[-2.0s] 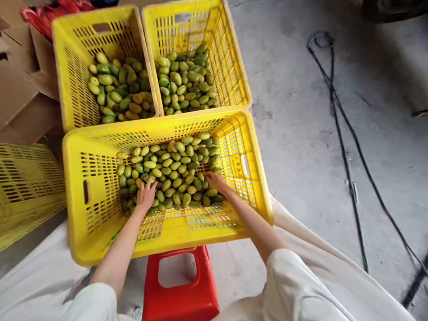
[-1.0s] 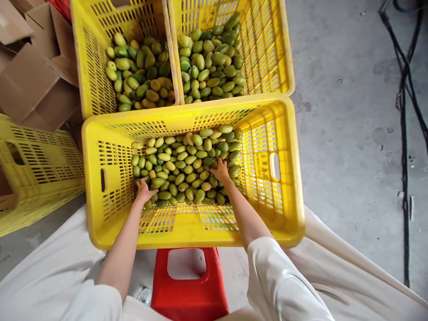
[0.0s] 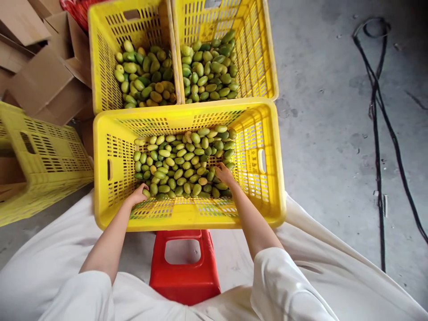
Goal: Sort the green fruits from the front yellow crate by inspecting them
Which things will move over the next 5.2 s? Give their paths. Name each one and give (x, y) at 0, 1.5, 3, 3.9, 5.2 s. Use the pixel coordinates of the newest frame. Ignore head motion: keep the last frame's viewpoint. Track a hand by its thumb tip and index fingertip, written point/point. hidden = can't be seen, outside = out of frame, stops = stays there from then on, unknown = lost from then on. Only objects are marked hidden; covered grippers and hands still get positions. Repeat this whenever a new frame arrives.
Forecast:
left hand: (151, 195)/(149, 191) (170, 192)/(172, 185) (177, 189)/(179, 190) (190, 191)/(193, 185) (155, 225)/(162, 214)
right hand: (215, 167)/(213, 168) (208, 180)/(210, 177) (188, 185)/(190, 183) unknown

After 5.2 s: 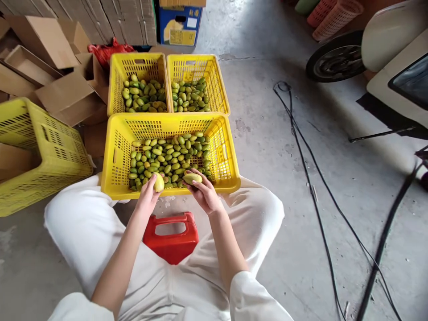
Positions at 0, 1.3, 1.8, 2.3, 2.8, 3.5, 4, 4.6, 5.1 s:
yellow-green mango: (158, 183) (162, 179) (154, 183) (155, 190) (160, 193) (162, 192) (160, 195) (159, 183) (164, 179)
green mango: (193, 178) (187, 183) (187, 186) (192, 184) (187, 189) (190, 189) (179, 184) (185, 178) (188, 179)
left hand: (158, 174)/(160, 176) (161, 180)/(162, 170) (165, 186)/(159, 179) (156, 176)/(161, 184) (169, 190)/(162, 185) (168, 191)/(166, 185) (166, 183)/(165, 189) (160, 180)/(160, 175) (162, 182)/(160, 171)
right hand: (191, 180)/(192, 170) (187, 175)/(185, 171) (183, 183)/(183, 179) (196, 168)/(188, 175) (180, 187)/(184, 183) (187, 180)/(184, 175) (184, 179)/(177, 171) (193, 173)/(187, 165) (192, 173)/(190, 172)

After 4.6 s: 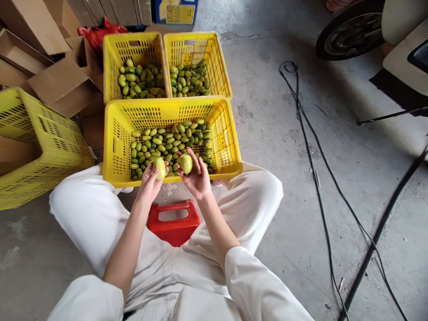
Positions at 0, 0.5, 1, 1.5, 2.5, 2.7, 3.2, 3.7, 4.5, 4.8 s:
yellow-green mango: (159, 169) (164, 165) (158, 174) (154, 171) (160, 174) (162, 174) (170, 173) (165, 173) (159, 175) (161, 172)
green mango: (185, 163) (188, 164) (190, 172) (191, 169) (193, 168) (185, 164) (195, 164) (187, 165) (198, 165) (190, 163)
left hand: (160, 166)/(160, 161) (162, 167)/(160, 158) (160, 163)/(159, 165) (157, 162)/(156, 162) (169, 172)/(164, 166) (160, 165)/(164, 163) (167, 167)/(171, 160) (167, 168)/(165, 163) (165, 175)/(166, 168) (158, 163)/(165, 162)
right hand: (193, 157)/(186, 150) (192, 158)/(190, 157) (189, 160)/(189, 161) (187, 162)/(188, 161) (195, 158)/(193, 156) (191, 163)/(188, 151) (191, 161)/(194, 154) (188, 164)/(188, 155) (195, 159)/(196, 152) (198, 156)/(191, 154)

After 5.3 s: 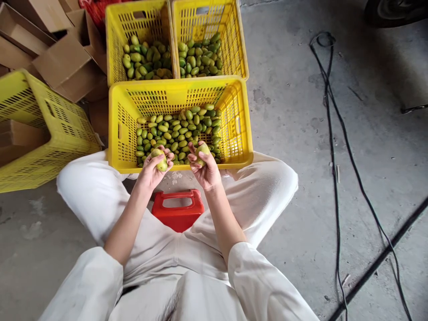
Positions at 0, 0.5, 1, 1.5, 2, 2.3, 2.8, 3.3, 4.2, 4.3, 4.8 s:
yellow-green mango: (159, 160) (170, 156) (168, 157) (163, 158) (171, 159) (172, 163) (166, 158) (163, 163) (160, 160) (159, 160) (162, 164)
green mango: (202, 155) (192, 152) (194, 154) (202, 157) (191, 153) (199, 156) (191, 153) (193, 158) (191, 155) (188, 154) (196, 156)
left hand: (167, 152)/(162, 148) (165, 150)/(168, 139) (164, 150)/(168, 144) (162, 143)/(168, 151) (169, 150)/(172, 150) (175, 158)/(169, 152) (159, 146)/(168, 148) (172, 158)/(168, 154) (165, 149)/(161, 150) (166, 147)/(163, 151) (172, 154)/(166, 154)
right hand: (196, 153)/(199, 144) (195, 149)/(194, 141) (197, 147)/(192, 137) (203, 142)/(198, 149) (198, 145)/(193, 141) (194, 152)/(193, 142) (196, 147)/(191, 141) (194, 146)/(192, 145) (198, 149)/(193, 142) (195, 151)/(191, 141) (191, 151)/(195, 148)

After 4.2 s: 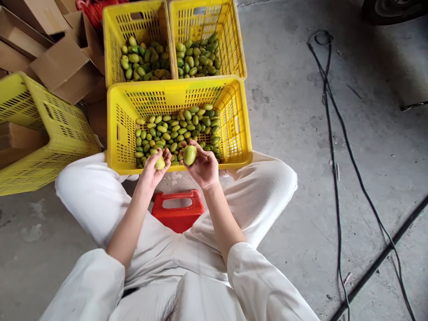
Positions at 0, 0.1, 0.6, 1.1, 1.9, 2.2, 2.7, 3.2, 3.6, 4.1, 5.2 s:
green mango: (189, 155) (187, 155) (195, 157) (190, 158) (190, 153) (198, 162) (191, 152) (196, 158) (201, 156) (195, 153) (199, 164)
left hand: (164, 150)/(159, 151) (164, 148)/(162, 152) (171, 154)/(164, 155) (166, 151)/(163, 156) (167, 148)/(162, 153) (151, 143)/(154, 142) (158, 152)/(158, 142) (161, 148)/(160, 154) (163, 152)/(160, 151) (156, 142)/(162, 153) (163, 144)/(162, 158)
right hand: (197, 149)/(191, 142) (194, 151)/(189, 141) (190, 151)/(193, 148) (194, 145)/(190, 146) (195, 145)/(191, 139) (195, 149)/(199, 150) (195, 147)/(194, 140) (198, 144)/(197, 147) (198, 144)/(199, 144) (202, 141)/(196, 144) (201, 141)/(200, 154)

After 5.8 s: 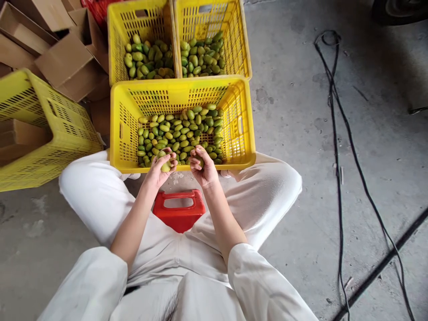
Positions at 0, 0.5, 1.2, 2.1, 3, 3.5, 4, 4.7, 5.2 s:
yellow-green mango: (164, 161) (167, 154) (170, 157) (157, 162) (152, 164) (154, 165) (173, 145) hidden hidden
green mango: (199, 159) (194, 156) (195, 156) (193, 164) (173, 139) hidden hidden hidden hidden
yellow plastic crate of mangoes: (182, 127) (182, 127) (182, 127) (182, 127) (182, 127) (182, 127) (177, 138) (181, 134) (181, 138)
left hand: (174, 153)/(166, 154) (167, 149)/(165, 147) (170, 153)/(171, 148) (151, 147)/(159, 153) (151, 153)/(148, 155) (153, 153)/(150, 155) (171, 136)/(175, 132) (123, 87)/(141, 88) (159, 155)/(153, 151)
right hand: (194, 148)/(200, 149) (194, 148)/(196, 144) (196, 149)/(196, 144) (188, 156)/(193, 152) (173, 127)/(172, 130) (178, 99)/(171, 105) (186, 154)/(187, 159) (188, 155)/(187, 159) (182, 166)/(184, 164)

